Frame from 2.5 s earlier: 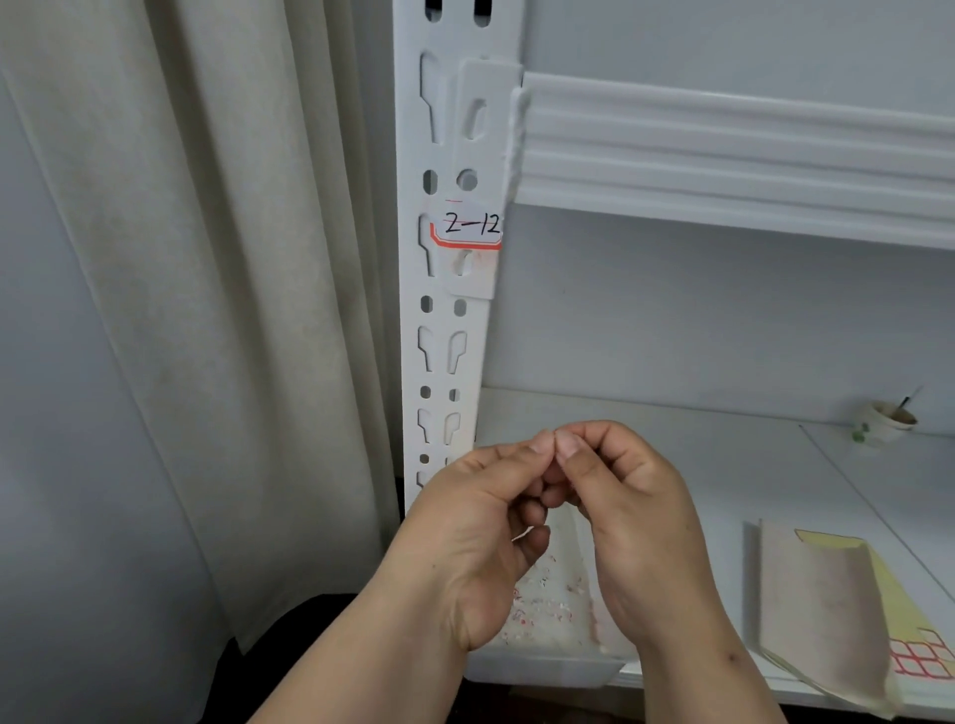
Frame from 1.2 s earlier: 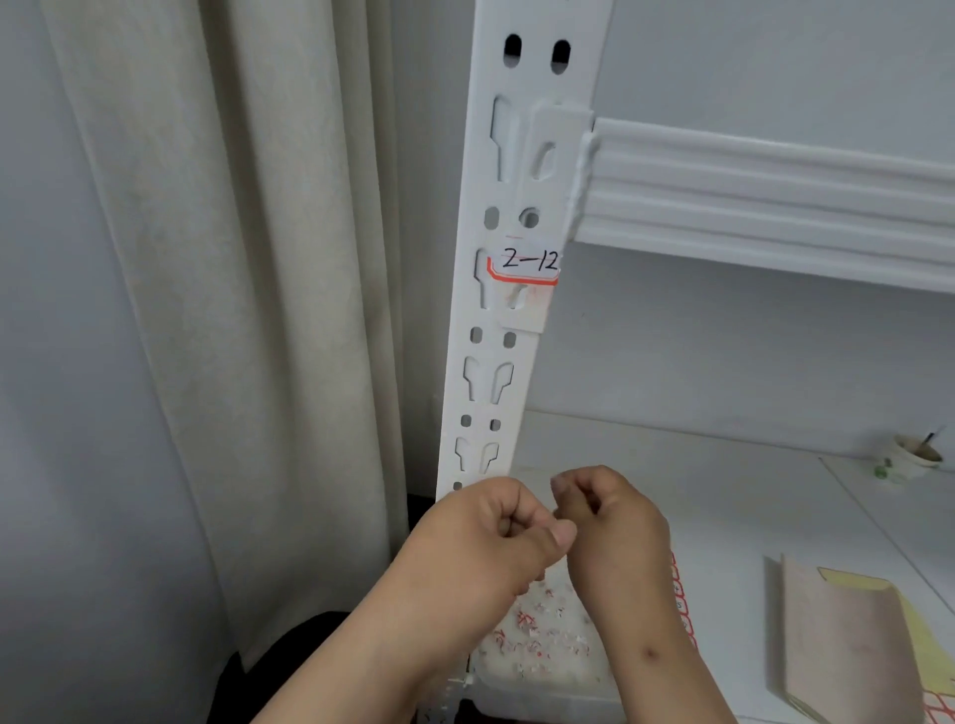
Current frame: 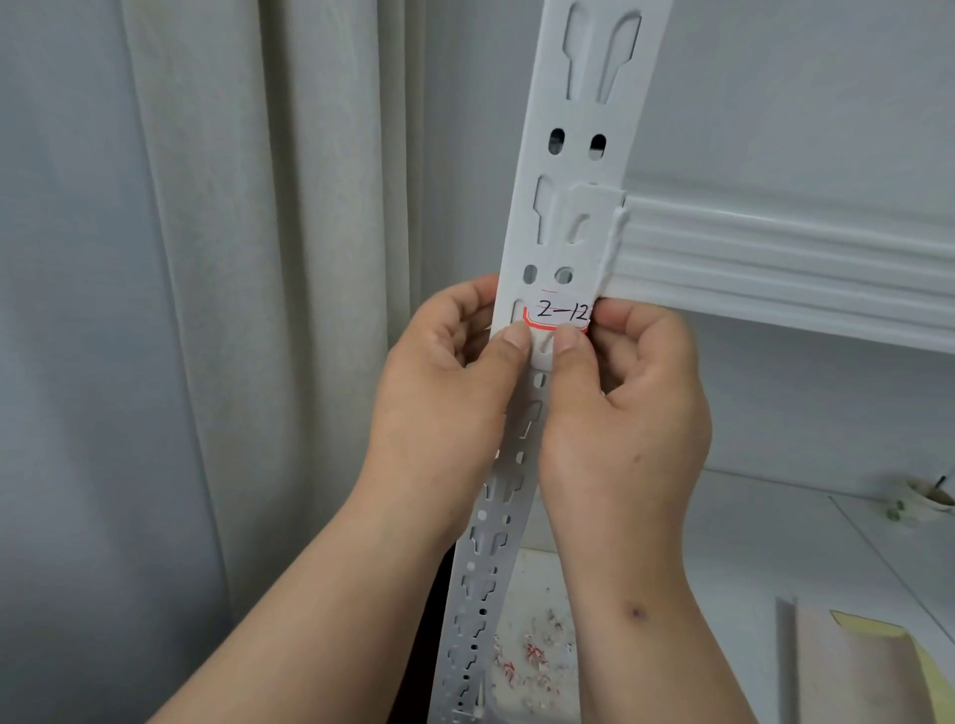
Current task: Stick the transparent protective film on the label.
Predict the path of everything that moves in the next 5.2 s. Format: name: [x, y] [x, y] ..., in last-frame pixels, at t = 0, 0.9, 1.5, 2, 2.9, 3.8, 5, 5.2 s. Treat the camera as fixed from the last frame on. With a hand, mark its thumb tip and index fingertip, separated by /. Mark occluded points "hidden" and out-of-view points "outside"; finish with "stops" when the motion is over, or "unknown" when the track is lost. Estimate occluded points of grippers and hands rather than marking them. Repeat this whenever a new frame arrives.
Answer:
red-edged label corner scrap: [527, 319] [527, 319] [525, 318] [526, 320] [527, 323] [537, 345] [551, 378] [550, 378]
left hand: [522, 326]/[526, 281] [524, 318]/[522, 284] [544, 322]/[521, 319] [538, 314]/[535, 318] [526, 331]/[507, 306] [535, 348]/[544, 355] [551, 389]/[569, 403] [547, 376]/[576, 402]
right hand: [563, 321]/[587, 303] [565, 327]/[576, 312] [569, 324]/[572, 311] [568, 326]/[573, 310] [568, 331]/[572, 313] [571, 331]/[571, 315] [545, 382]/[551, 392] [564, 384]/[557, 399]

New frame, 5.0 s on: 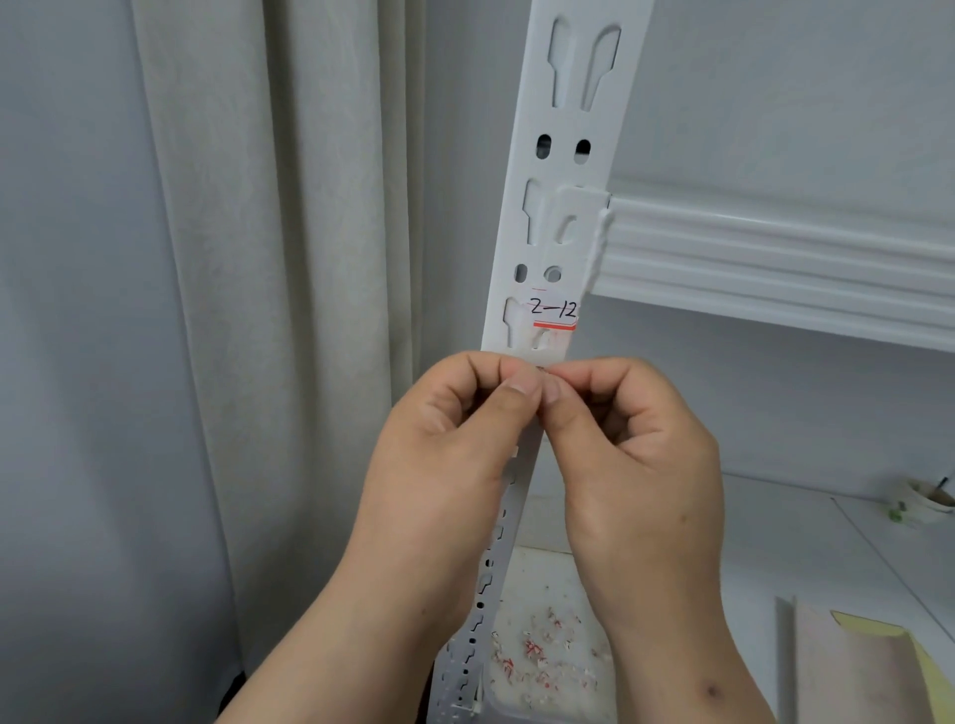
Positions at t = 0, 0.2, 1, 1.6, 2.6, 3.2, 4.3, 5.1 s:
red-edged label corner scrap: [540, 372] [539, 372] [583, 326] [572, 325] hidden hidden hidden hidden
left hand: [539, 381]/[555, 394] [536, 370]/[563, 394] [505, 325]/[479, 269] [524, 330]/[491, 277] [529, 329]/[494, 301] [535, 329]/[497, 311] stops
right hand: [535, 375]/[540, 385] [552, 377]/[546, 392] [556, 329]/[583, 331] [547, 311]/[574, 320] [555, 311]/[566, 329] [580, 325]/[562, 352] [556, 324]/[548, 352] [551, 325]/[557, 341]

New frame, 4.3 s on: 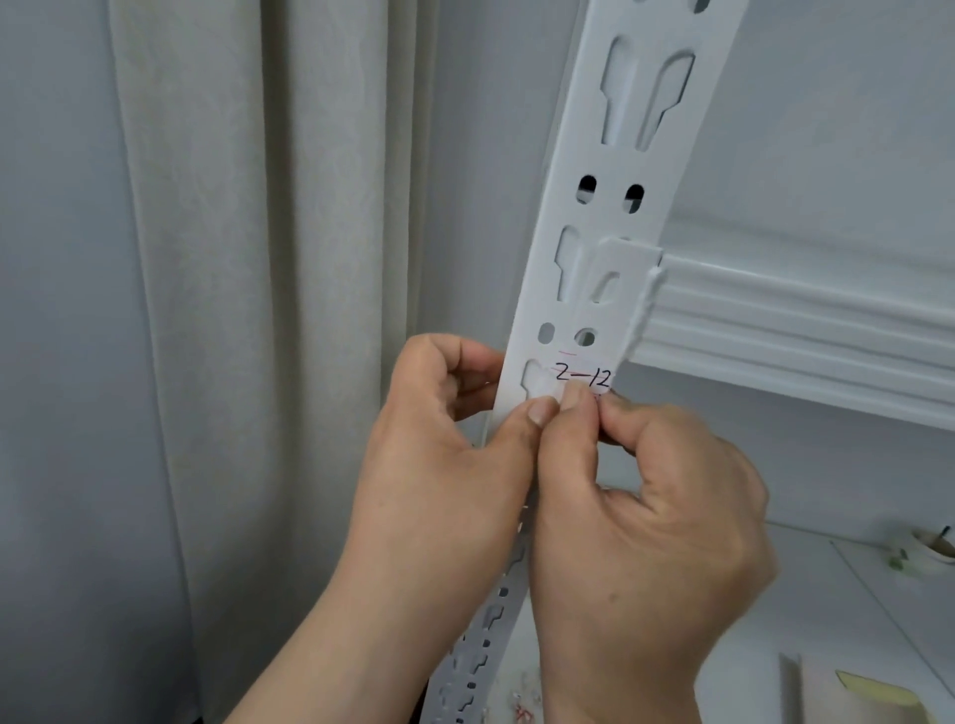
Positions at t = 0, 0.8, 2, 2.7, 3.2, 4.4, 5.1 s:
right hand: [586, 394]/[575, 425] [580, 394]/[586, 413] [594, 401]/[587, 430] [579, 405]/[588, 417] [586, 395]/[596, 406] [581, 396]/[573, 398] [635, 427]/[615, 423]

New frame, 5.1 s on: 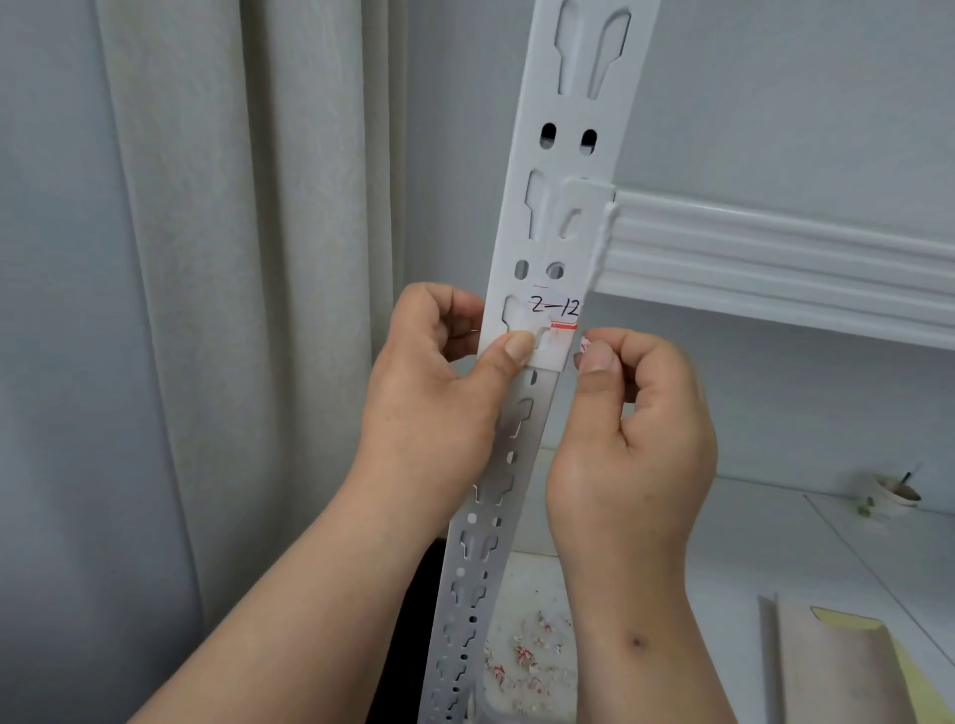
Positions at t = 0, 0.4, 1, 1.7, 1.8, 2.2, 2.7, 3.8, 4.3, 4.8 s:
left hand: [529, 334]/[493, 313] [528, 333]/[494, 314] [511, 505]/[468, 494] [491, 411]/[442, 366] [521, 354]/[457, 296] [531, 319]/[518, 263] [537, 321]/[514, 284] [539, 321]/[521, 283] [533, 320]/[514, 284] [528, 317]/[515, 286]
right hand: [601, 348]/[584, 346] [581, 381]/[584, 406] [568, 539]/[541, 520] [589, 370]/[566, 374] [561, 339]/[557, 309] [556, 330]/[539, 286] [556, 329]/[555, 290] [556, 320]/[541, 288] [557, 329]/[534, 302] [557, 325]/[534, 313]

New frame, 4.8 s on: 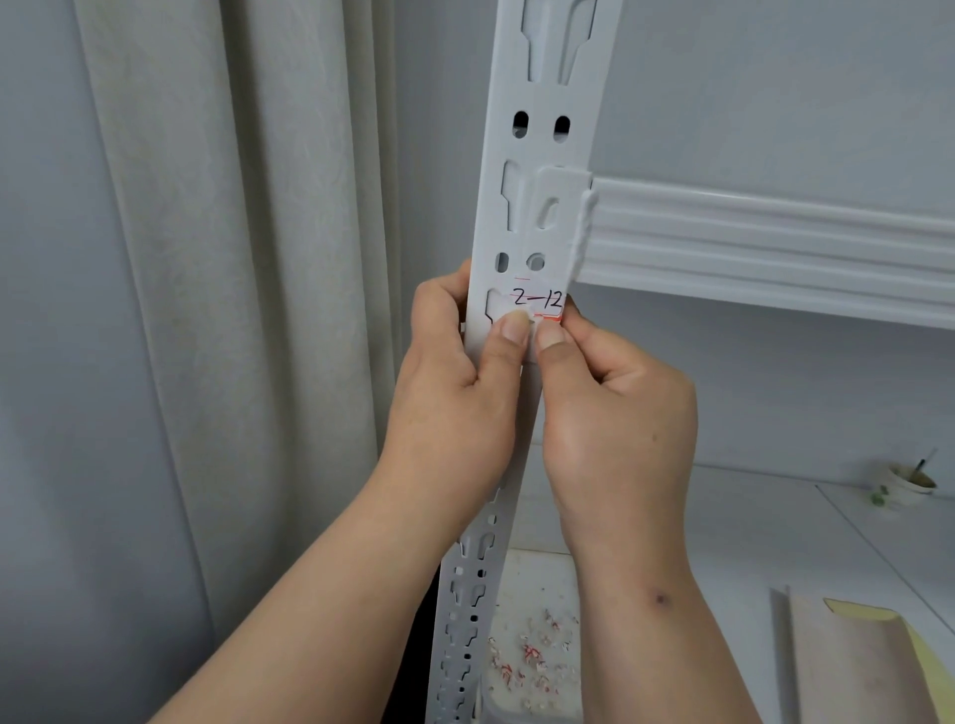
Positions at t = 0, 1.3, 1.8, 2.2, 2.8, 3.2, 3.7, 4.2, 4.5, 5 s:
red-striped label film strip: [549, 318] [553, 314] [553, 314] [547, 315] [548, 311] [550, 309] [554, 303] [539, 317] [547, 306] [533, 333]
right hand: [541, 317]/[516, 306] [540, 311]/[517, 332] [551, 308]/[515, 329] [557, 313]/[567, 302] [547, 298]/[557, 319] [550, 298]/[555, 320] [548, 293]/[548, 317] [535, 320]/[536, 329] [539, 303]/[550, 309] [532, 339]/[529, 355]

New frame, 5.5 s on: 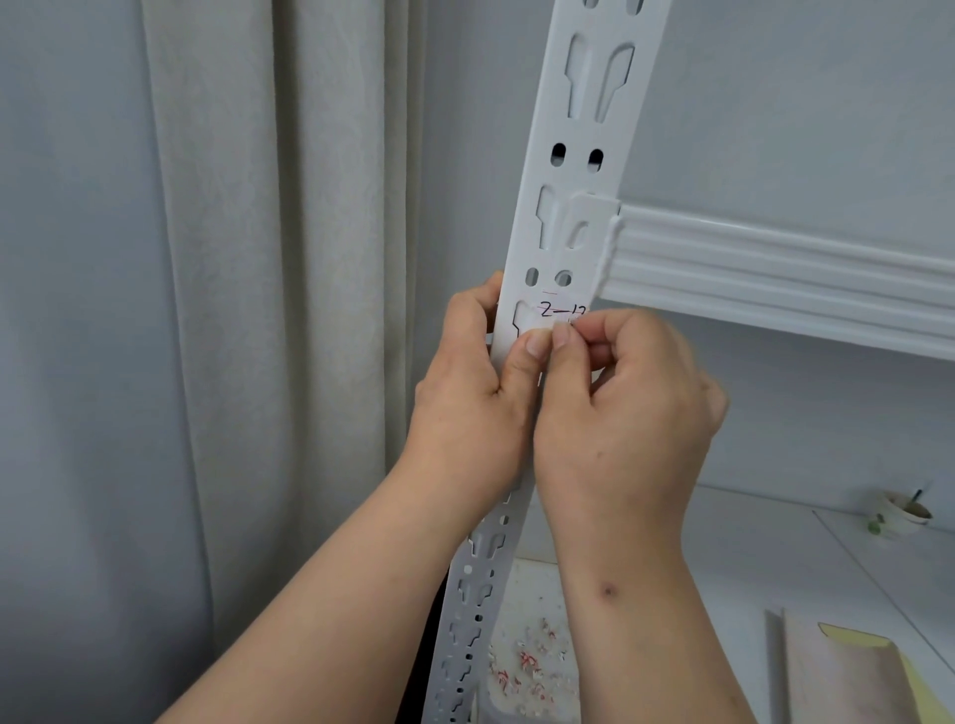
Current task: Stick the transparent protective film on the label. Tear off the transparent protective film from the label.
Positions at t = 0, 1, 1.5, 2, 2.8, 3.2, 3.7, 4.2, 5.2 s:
left hand: [550, 328]/[529, 282] [517, 372]/[510, 307] [552, 499]/[504, 398] [526, 494]/[507, 400] [556, 461]/[507, 407] [554, 461]/[501, 413] [533, 406]/[513, 367] [531, 313]/[533, 260] [534, 330]/[514, 271]
right hand: [567, 328]/[569, 335] [582, 376]/[592, 407] [559, 539]/[571, 559] [551, 587]/[563, 590] [557, 543]/[569, 592] [557, 571]/[557, 575] [614, 340]/[608, 347] [553, 306]/[583, 310] [551, 306]/[557, 342]

